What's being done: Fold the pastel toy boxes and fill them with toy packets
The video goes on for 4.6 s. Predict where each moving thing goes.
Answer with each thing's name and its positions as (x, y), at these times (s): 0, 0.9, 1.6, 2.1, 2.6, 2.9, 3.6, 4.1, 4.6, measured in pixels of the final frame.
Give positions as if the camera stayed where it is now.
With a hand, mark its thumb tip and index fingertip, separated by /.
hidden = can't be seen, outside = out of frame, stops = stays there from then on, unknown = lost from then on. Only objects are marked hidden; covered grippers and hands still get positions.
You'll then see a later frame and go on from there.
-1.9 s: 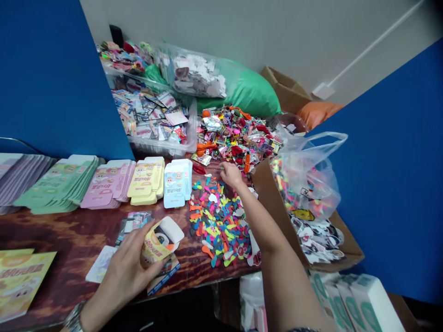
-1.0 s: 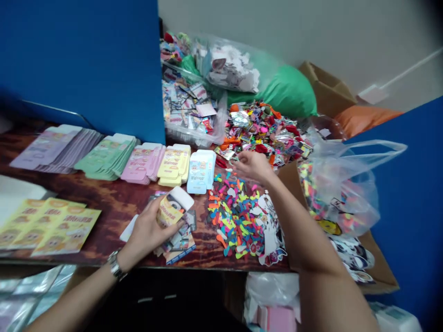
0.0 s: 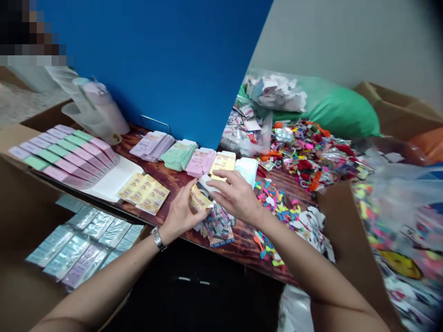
yellow toy box: (201, 196) (217, 211) (219, 202) (194, 200) (166, 194) (162, 203) stops
yellow toy box: (222, 164) (222, 164) (222, 164) (222, 164) (222, 164) (224, 163) (222, 182) (224, 189) (218, 192)
left hand: (208, 205)/(196, 177) (223, 223)/(217, 187) (221, 212)/(219, 180) (197, 208)/(195, 179) (179, 202)/(175, 177) (209, 194)/(207, 170) (224, 195)/(214, 172) (219, 202)/(221, 182) (218, 203)/(216, 174)
right hand: (213, 192)/(208, 184) (232, 212)/(224, 201) (230, 205)/(228, 187) (218, 193)/(214, 176) (219, 175)/(221, 152) (230, 156)/(227, 150) (233, 190)/(232, 179) (231, 192)/(228, 182) (225, 192)/(221, 188)

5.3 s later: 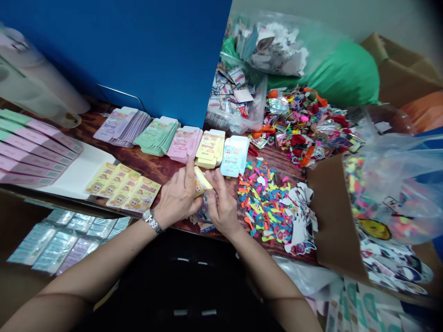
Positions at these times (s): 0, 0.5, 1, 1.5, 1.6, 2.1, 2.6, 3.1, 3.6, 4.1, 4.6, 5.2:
yellow toy box: (201, 181) (202, 187) (188, 184) (189, 175) (188, 178) (200, 190) (205, 188) (217, 192) (223, 194) (230, 192) (226, 191) (228, 195)
dark card packet: hidden hidden hidden (208, 201) (208, 199) (210, 187) (207, 184) (218, 191) (225, 194) hidden hidden hidden
small white sticker: hidden hidden hidden hidden hidden hidden (308, 185) (261, 180) (260, 178) (253, 188) hidden hidden
pink balloon: hidden hidden hidden hidden hidden hidden hidden hidden (265, 175) (251, 178) (236, 185) (232, 193)
left hand: (202, 192)/(192, 158) (200, 195)/(196, 163) (204, 199)/(180, 152) (198, 194)/(186, 162) (196, 195)/(186, 164) (203, 198)/(199, 177) (206, 196)/(201, 172) (217, 202)/(213, 176) (222, 204)/(223, 180) (223, 201)/(225, 180) (221, 199)/(222, 178) (221, 203)/(228, 180)
right hand: (210, 192)/(220, 168) (206, 197)/(212, 172) (209, 178)/(209, 163) (207, 208)/(209, 188) (211, 201)/(210, 191) (220, 188)/(211, 180) (288, 181)/(285, 177) (260, 180)/(262, 178) (260, 177)/(262, 176) (253, 184)/(255, 188) (236, 195)/(230, 192) (265, 168)/(261, 166)

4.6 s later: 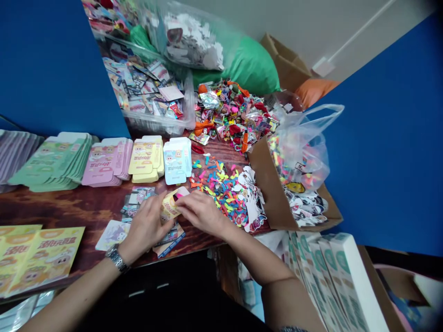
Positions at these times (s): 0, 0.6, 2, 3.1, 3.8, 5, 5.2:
yellow toy box: (173, 204) (175, 208) (173, 202) (147, 216) (142, 220) (138, 220) (135, 222)
left hand: (172, 214)/(167, 190) (171, 218)/(171, 192) (177, 214)/(168, 188) (159, 223)/(149, 194) (161, 226)/(141, 191) (156, 225)/(127, 198) (155, 225)/(125, 198)
right hand: (180, 207)/(174, 205) (213, 164)/(209, 162) (211, 143)/(212, 144) (161, 211)/(154, 204) (162, 218)/(155, 207) (155, 213)/(145, 210) (154, 219)/(139, 209)

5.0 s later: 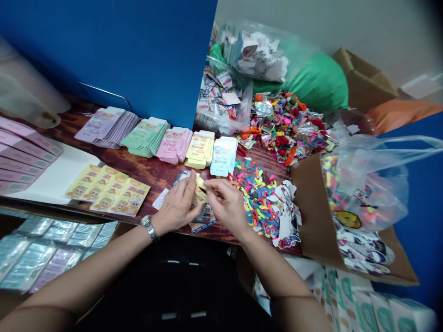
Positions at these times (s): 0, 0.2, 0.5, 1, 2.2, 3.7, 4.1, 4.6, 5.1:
yellow toy box: (199, 189) (198, 190) (195, 190) (150, 197) (134, 201) stops
yellow toy box: (199, 148) (199, 148) (199, 148) (199, 148) (197, 153) (191, 177) (188, 182) (188, 187) (185, 181)
left hand: (201, 202)/(194, 171) (200, 202)/(192, 170) (197, 202)/(190, 170) (154, 206)/(147, 178) (178, 211)/(183, 190) (192, 190)/(188, 167) (192, 191)/(181, 160) (190, 193)/(179, 162) (193, 207)/(165, 158)
right hand: (208, 190)/(201, 185) (207, 194)/(200, 181) (203, 199)/(200, 180) (173, 207)/(169, 192) (196, 159)/(194, 135) (201, 177)/(195, 164) (193, 178)/(190, 173) (192, 194)/(189, 171) (204, 174)/(202, 163)

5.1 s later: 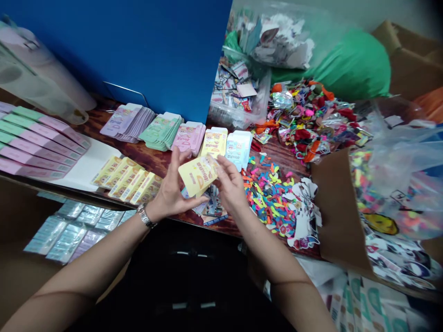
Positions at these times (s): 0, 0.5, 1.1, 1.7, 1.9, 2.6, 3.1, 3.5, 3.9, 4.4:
yellow toy box: (199, 174) (183, 168) (190, 173) (206, 185) (207, 188) (212, 186) (219, 191) (226, 190) (233, 186) (228, 185)
gray card packet: hidden (208, 188) (230, 174) (212, 175) (213, 176) (215, 181) (222, 187) (229, 188) hidden hidden
small white sticker: hidden hidden hidden hidden hidden (291, 194) (276, 175) (274, 179) (249, 182) hidden
left hand: (206, 199)/(181, 150) (196, 185)/(181, 152) (193, 183)/(184, 163) (209, 192)/(208, 172) (213, 192)/(213, 172) (216, 196)/(216, 169) (220, 199)/(220, 175) (227, 200)/(226, 175) (229, 196)/(227, 174) (228, 194)/(225, 172)
right hand: (218, 168)/(215, 157) (198, 206)/(202, 198) (244, 172)/(239, 169) (217, 175)/(210, 162) (208, 186)/(207, 167) (288, 198)/(285, 193) (275, 177)/(279, 172) (278, 177)/(277, 178) (257, 181)/(256, 181) (261, 174)/(254, 166)

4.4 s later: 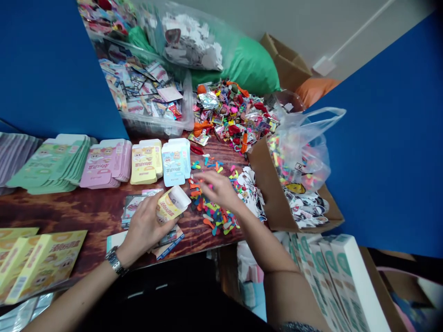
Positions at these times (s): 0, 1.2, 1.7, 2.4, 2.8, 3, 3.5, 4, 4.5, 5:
yellow toy box: (172, 205) (175, 213) (169, 212) (168, 206) (162, 197) (159, 200) (158, 202) (155, 203) (152, 209) (143, 212)
green and yellow toy packet: (201, 139) (201, 139) (201, 139) (208, 137) (191, 167) (167, 191) (160, 195) (156, 200) (152, 206) hidden
tiny clear trinket: hidden hidden hidden (205, 162) (205, 162) (205, 162) (195, 171) hidden hidden hidden
left hand: (175, 215)/(164, 192) (177, 223)/(171, 196) (173, 220)/(163, 194) (170, 217)/(161, 191) (165, 206)/(153, 185) (165, 208)/(153, 185) (162, 211)/(148, 189) (165, 211)/(150, 186) (160, 219)/(149, 193) (156, 219)/(127, 189)
right hand: (202, 183)/(193, 177) (194, 185)/(190, 178) (203, 163)/(202, 162) (211, 140)/(212, 137) (206, 161)/(204, 150) (178, 192)/(169, 183) (195, 172)/(193, 167) (167, 198)/(161, 193) (164, 205)/(152, 195) (154, 210)/(139, 205)

